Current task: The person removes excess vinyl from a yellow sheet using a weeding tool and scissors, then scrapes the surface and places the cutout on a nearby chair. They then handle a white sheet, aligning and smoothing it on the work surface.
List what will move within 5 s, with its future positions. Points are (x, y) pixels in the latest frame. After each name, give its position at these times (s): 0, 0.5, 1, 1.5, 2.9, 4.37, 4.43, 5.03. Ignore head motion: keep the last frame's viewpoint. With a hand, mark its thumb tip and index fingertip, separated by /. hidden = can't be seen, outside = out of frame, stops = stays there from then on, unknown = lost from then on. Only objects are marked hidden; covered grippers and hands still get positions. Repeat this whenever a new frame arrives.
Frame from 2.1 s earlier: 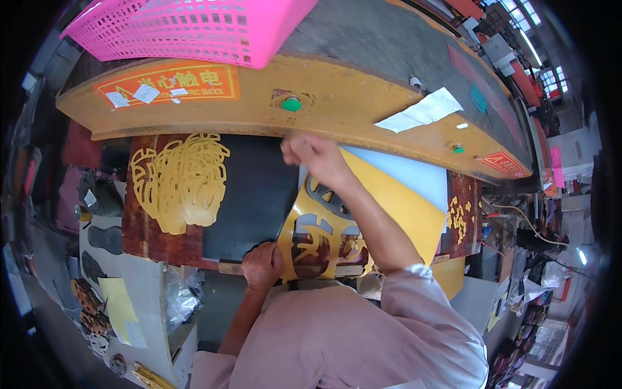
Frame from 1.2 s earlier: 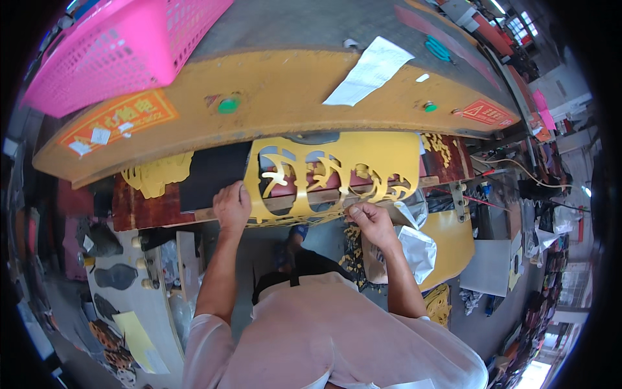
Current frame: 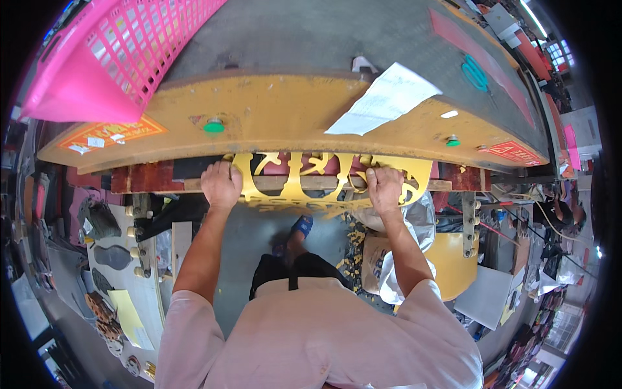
yellow vinyl sheet: (321, 177) (333, 192) (336, 243) (336, 243) (336, 243) (339, 244) (340, 244) (340, 236)
dark metal cutting die: (239, 234) (239, 234) (266, 230) (382, 219) (452, 251) (452, 251) (452, 251) (451, 236)
sliding wooden tray with white cutting board: (296, 175) (298, 192) (309, 205) stops
left hand: (234, 168)/(230, 170) (237, 208)/(234, 205) (292, 252)/(285, 259) (308, 261)/(299, 251) (314, 282)/(301, 254) (357, 289)/(359, 271) (361, 288)/(363, 270) (348, 281)/(347, 278)
right hand: (369, 172)/(373, 174) (367, 210)/(370, 207) (305, 245)/(293, 213) (379, 219)/(381, 188) (343, 239)/(345, 227) (420, 261)/(426, 249) (417, 260)/(417, 250) (437, 245)/(454, 230)

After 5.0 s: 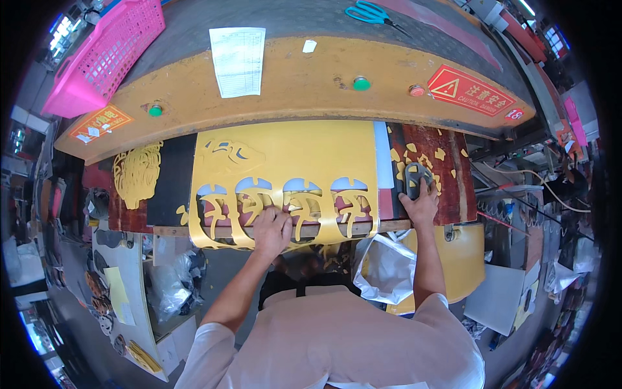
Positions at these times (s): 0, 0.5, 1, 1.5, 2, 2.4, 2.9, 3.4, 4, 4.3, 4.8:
yellow vinyl sheet: (285, 180) (283, 178) (283, 178) (286, 144) (274, 139) (285, 137) (286, 129) (285, 173) stops
dark metal cutting die: (416, 182) (370, 161) (313, 145) hidden hidden hidden hidden (319, 131) (442, 148) (421, 179) (421, 180)
sliding wooden tray with white cutting board: (287, 175) (287, 175) (287, 175) (285, 157) (286, 146) (304, 132) (288, 142) (287, 171) stops
left hand: (289, 221)/(287, 218) (295, 223)/(288, 225) (293, 224)/(288, 225) (288, 148)/(283, 149) (284, 130)/(283, 124) (285, 125)/(281, 123) (290, 142)/(288, 143) (273, 127)/(276, 133) (274, 141)/(275, 147) (334, 159)/(330, 138) (354, 167)/(353, 152)
right hand: (403, 196)/(422, 179) (373, 189)/(371, 163) (333, 164)/(328, 147) (370, 146)/(368, 147) (352, 88)/(350, 96) (355, 130)/(357, 127) (365, 152)/(368, 146) (317, 155)/(306, 123) (435, 147)/(444, 124) (411, 188)/(426, 167) (375, 154)/(374, 151)

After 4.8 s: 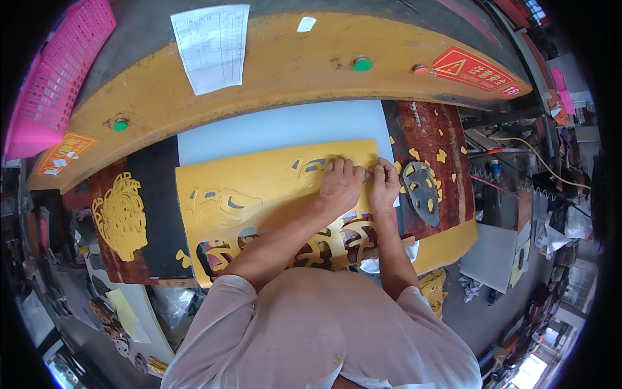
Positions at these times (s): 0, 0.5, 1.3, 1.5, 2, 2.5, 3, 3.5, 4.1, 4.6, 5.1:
yellow vinyl sheet: (277, 204) (275, 208) (280, 228) (280, 268) (346, 282) (422, 305) (438, 325) (423, 307) stops
dark metal cutting die: (421, 192) (421, 192) (421, 192) (421, 192) (421, 192) (421, 192) (421, 192) (421, 192) (421, 192) (421, 192) (417, 178)
left hand: (354, 181)/(353, 165) (152, 210)/(145, 208) (260, 239)/(258, 218) (327, 294)/(332, 270) (392, 375)/(407, 371) (477, 361)/(488, 337) (494, 356)/(503, 348) (357, 280)/(352, 279) (372, 281)/(371, 278) (244, 241)/(238, 231) (239, 191)/(227, 177)
right hand: (377, 165)/(374, 160) (365, 169)/(363, 162) (334, 226)/(347, 210) (354, 271)/(354, 249) (369, 325)/(367, 317) (413, 377)/(418, 373) (413, 380)/(413, 378) (386, 326)/(383, 324) (407, 318)/(407, 318) (388, 214)/(390, 200) (393, 201)/(408, 178)

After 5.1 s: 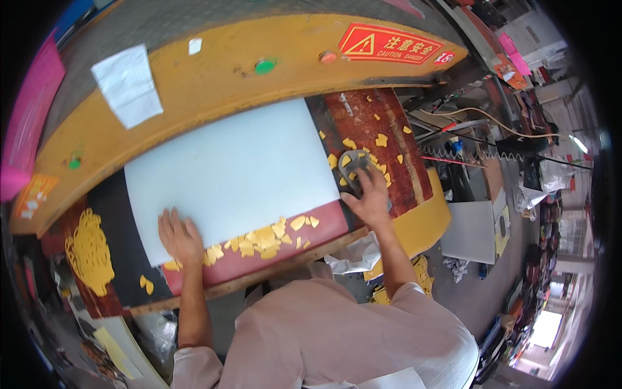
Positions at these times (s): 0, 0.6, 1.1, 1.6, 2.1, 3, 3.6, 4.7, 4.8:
dark metal cutting die: (360, 175) (413, 205) (408, 246) (402, 236) (406, 218) (200, 220) (124, 347) (116, 327) (116, 327)
left hand: (186, 221)/(173, 210) (184, 222)/(172, 209) (184, 216)/(172, 203) (186, 215)/(175, 203) (187, 218)/(176, 206) (199, 212)/(185, 203) (190, 336)/(189, 332) (147, 281)/(134, 270) (157, 280)/(144, 265)
right hand: (338, 203)/(349, 177) (414, 207)/(410, 194) (427, 257)/(409, 233) (421, 248)/(407, 226) (428, 226)/(408, 206) (204, 222)/(199, 207) (122, 351)/(121, 344) (194, 294)/(192, 287) (209, 297)/(206, 291)

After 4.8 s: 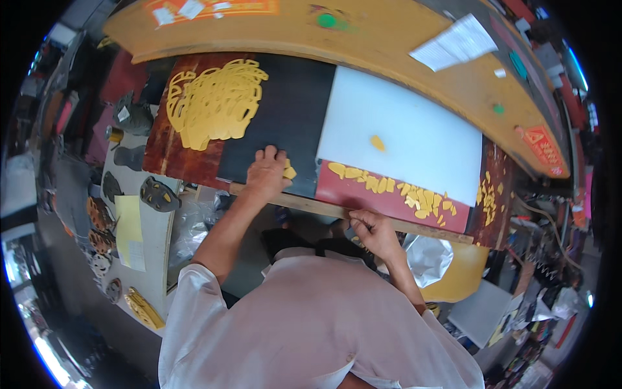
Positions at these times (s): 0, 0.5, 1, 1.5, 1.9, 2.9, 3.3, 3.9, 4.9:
small yellow vinyl chips: (289, 170) (281, 164) (281, 164) (288, 166) (285, 167) (415, 214) stops
heap of yellow vinyl scraps: (413, 196) (413, 196) (428, 200) (448, 208) (448, 208) (470, 216) (476, 218) (467, 220) (473, 231)
left hand: (284, 174)/(282, 152) (274, 172)/(269, 162) (275, 167)/(271, 160) (285, 170)/(281, 165) (284, 171)/(278, 167) (408, 214)/(408, 210) stops
right hand: (355, 221)/(353, 214) (353, 204)/(348, 197) (380, 201)/(374, 191) (378, 154)/(377, 140) (368, 206)/(364, 200) (439, 224)/(437, 221) (449, 223)/(448, 217) (432, 220)/(430, 213) (466, 203)/(466, 199)

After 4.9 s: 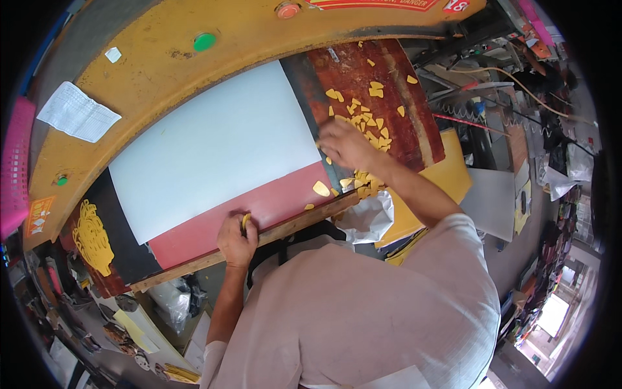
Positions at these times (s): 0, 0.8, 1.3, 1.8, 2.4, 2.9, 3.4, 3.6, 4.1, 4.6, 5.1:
heap of yellow vinyl scraps: (364, 175) (363, 160) (363, 160) (358, 168) (351, 169) (349, 161) (349, 161) (349, 167) (350, 172) (348, 179) (336, 222)
right hand: (327, 150)/(324, 146) (355, 57)/(359, 46) (390, 91)/(394, 80) (358, 153)/(362, 132) (371, 194)/(372, 187) (391, 161)/(394, 158) (396, 97)/(407, 94) (327, 114)/(339, 95) (371, 186)/(368, 180) (354, 183)/(349, 172) (370, 158)/(379, 141)

